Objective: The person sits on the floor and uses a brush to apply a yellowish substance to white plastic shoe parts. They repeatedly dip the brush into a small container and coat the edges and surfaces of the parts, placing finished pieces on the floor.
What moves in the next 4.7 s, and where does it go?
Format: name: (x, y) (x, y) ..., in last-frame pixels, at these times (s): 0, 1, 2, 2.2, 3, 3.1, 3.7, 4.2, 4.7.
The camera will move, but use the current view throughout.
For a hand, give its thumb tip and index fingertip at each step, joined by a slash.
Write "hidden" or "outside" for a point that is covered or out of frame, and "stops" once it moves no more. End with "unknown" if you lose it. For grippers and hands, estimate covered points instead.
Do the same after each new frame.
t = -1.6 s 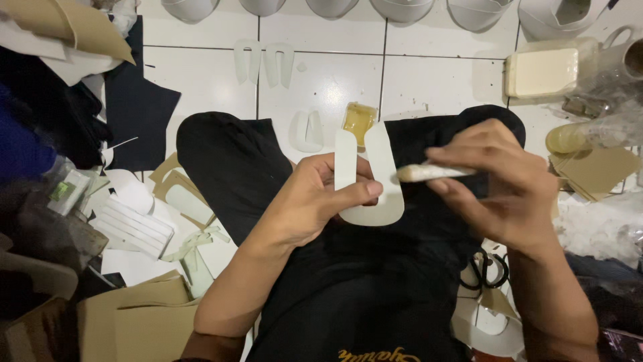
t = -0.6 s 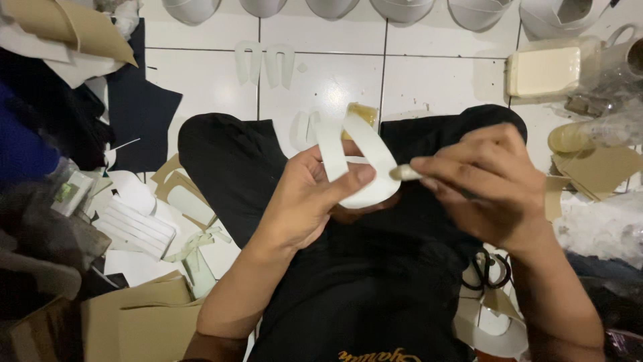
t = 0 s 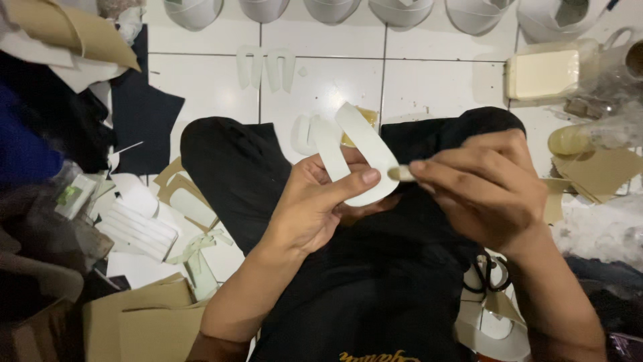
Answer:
white U-shaped plastic shoe part: (357, 161) (359, 163) (363, 166) (374, 171) (356, 156) (357, 160) (354, 153) (361, 141) (365, 201)
small white glue brush: (422, 175) (426, 190) (429, 168) (438, 164) (427, 189) (434, 190) (416, 194) (402, 196) (401, 218)
left hand: (375, 176)/(372, 164) (375, 179)/(372, 172) (379, 182)/(384, 163) (389, 191)/(391, 166) (373, 174)/(370, 152) (375, 179)/(368, 151) (370, 168)/(367, 143) (377, 143)/(377, 157) (362, 182)/(382, 193)
right hand: (416, 174)/(416, 165) (423, 187)/(421, 185) (427, 165)/(421, 155) (448, 166)/(430, 152) (428, 193)/(418, 179) (438, 196)/(431, 174) (414, 200)/(409, 178) (405, 196)/(382, 189) (399, 214)/(382, 219)

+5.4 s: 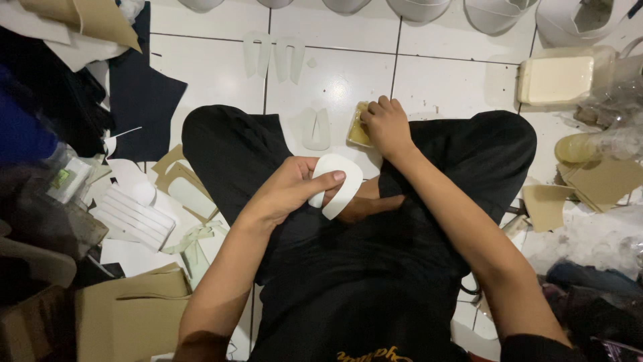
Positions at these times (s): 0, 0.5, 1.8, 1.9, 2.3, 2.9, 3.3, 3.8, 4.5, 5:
white U-shaped plastic shoe part: (339, 182) (338, 177) (367, 220) (366, 220) (373, 217) (379, 203) (374, 189) (379, 194) (373, 183) (366, 170)
small white glue brush: (366, 123) (384, 146) (405, 185) (411, 189) (417, 196) (431, 193) (430, 169) (430, 162) (429, 160) (433, 196)
left hand: (345, 176)/(338, 188) (348, 167)/(345, 174) (378, 217)/(377, 222) (378, 217)/(379, 223) (383, 213)/(393, 210) (386, 194)/(390, 196) (388, 188)/(395, 168) (394, 189)/(399, 174) (386, 173)/(387, 173) (381, 169)/(373, 163)
right hand: (364, 125)/(366, 118) (377, 148)/(387, 146) (411, 189)/(403, 178) (426, 192)/(415, 182) (423, 197)/(413, 185) (441, 192)/(429, 180) (433, 173)/(437, 162) (434, 160)/(436, 158) (441, 158)/(431, 156) (430, 201)/(435, 191)

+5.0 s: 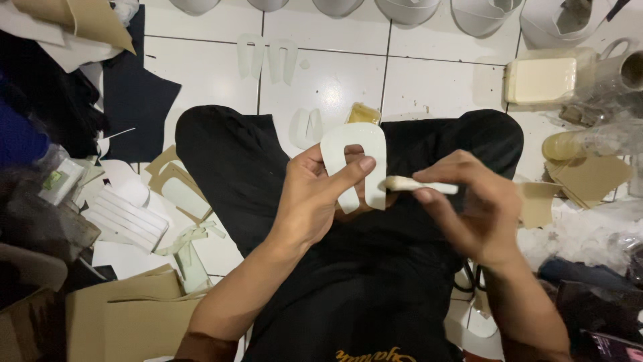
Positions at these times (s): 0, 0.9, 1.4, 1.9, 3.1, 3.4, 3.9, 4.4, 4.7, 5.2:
white U-shaped plastic shoe part: (355, 162) (364, 171) (359, 159) (357, 158) (348, 148) (349, 149) (364, 163) (315, 100) (327, 59) (323, 63)
small white glue brush: (420, 185) (418, 164) (424, 177) (414, 167) (406, 189) (409, 197) (423, 146) (433, 167) (428, 163) (424, 133)
left hand: (369, 160)/(362, 155) (378, 176)/(377, 162) (376, 187)/(377, 162) (375, 180)/(377, 165) (365, 171)/(361, 147) (366, 174)/(364, 148) (377, 196)/(378, 162) (323, 107)/(319, 96) (331, 72)/(332, 60) (319, 75)/(307, 54)
right hand: (417, 190)/(422, 180) (420, 164)/(416, 153) (419, 184)/(422, 166) (409, 169)/(408, 157) (419, 201)/(404, 195) (418, 207)/(417, 200) (446, 140)/(429, 148) (431, 169)/(434, 166) (425, 164)/(426, 159) (421, 134)/(421, 125)

